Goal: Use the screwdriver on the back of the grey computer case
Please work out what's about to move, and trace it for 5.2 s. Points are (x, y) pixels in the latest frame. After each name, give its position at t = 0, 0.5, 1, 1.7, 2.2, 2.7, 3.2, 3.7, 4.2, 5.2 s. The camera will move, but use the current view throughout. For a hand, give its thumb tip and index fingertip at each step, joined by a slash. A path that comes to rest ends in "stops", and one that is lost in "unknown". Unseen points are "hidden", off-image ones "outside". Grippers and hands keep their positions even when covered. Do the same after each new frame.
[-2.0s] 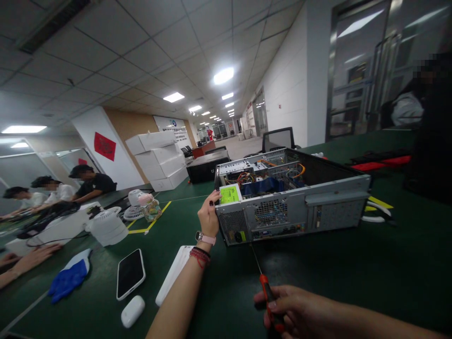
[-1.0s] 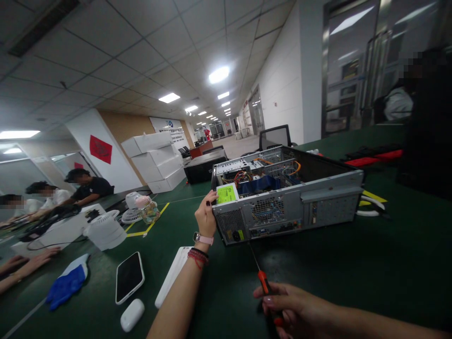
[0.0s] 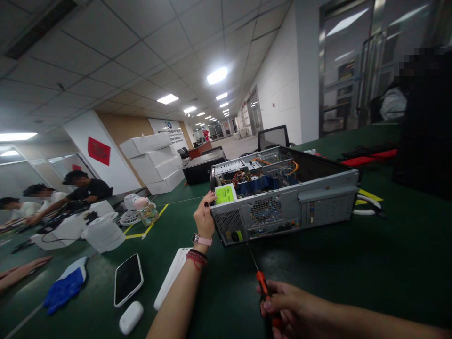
right hand: (266, 307)/(259, 291) (263, 301)/(259, 291) (269, 292)/(254, 293) (258, 291)/(260, 295) (258, 291)/(260, 294) (260, 288)/(256, 300) (259, 288)/(263, 294) (273, 300)/(255, 305) (268, 294)/(264, 296) (271, 297)/(259, 301)

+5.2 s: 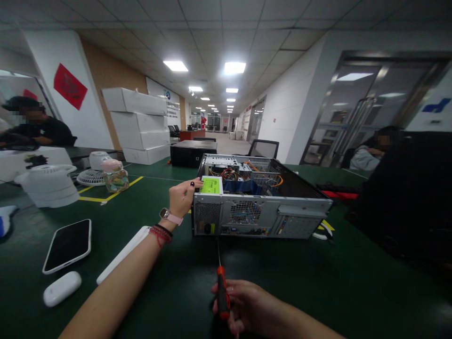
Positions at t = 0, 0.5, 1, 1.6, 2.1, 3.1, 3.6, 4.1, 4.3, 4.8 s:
right hand: (227, 290)/(213, 291) (226, 286)/(219, 291) (230, 292)/(215, 290) (227, 292)/(218, 292) (227, 284)/(219, 285) (226, 279)/(220, 292) (228, 309)/(212, 293) (224, 302)/(218, 289) (223, 301)/(219, 288) (225, 305)/(222, 285)

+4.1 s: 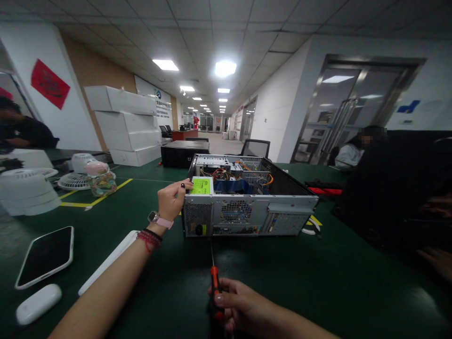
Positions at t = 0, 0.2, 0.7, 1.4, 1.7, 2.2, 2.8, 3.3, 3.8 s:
right hand: (216, 303)/(210, 291) (215, 302)/(212, 289) (217, 306)/(215, 286) (224, 299)/(208, 285) (222, 297)/(208, 284) (221, 288)/(213, 285) (219, 292)/(215, 285) (219, 283)/(216, 284) (220, 282)/(210, 285)

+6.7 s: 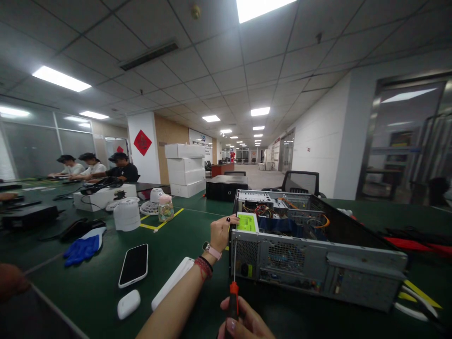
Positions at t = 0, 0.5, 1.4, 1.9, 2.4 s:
right hand: (229, 318)/(222, 309) (228, 317)/(222, 310) (237, 312)/(232, 313) (244, 323)/(226, 310) (237, 319)/(228, 306)

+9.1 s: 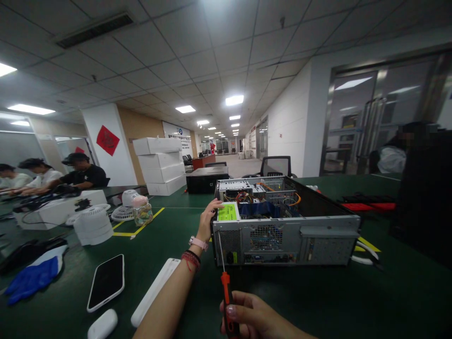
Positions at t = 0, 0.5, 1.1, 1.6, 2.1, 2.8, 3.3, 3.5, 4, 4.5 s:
red and black screwdriver: (226, 283) (229, 282) (225, 282) (228, 282) (224, 283) (227, 283) (224, 287) (232, 291) (236, 282) (237, 282)
right hand: (227, 310)/(223, 307) (229, 310)/(229, 306) (229, 301)/(220, 304) (229, 308)/(231, 307) (231, 299)/(218, 302) (228, 314)/(228, 308) (226, 312)/(221, 310) (228, 320)/(222, 309) (232, 299)/(226, 299) (232, 299)/(227, 300)

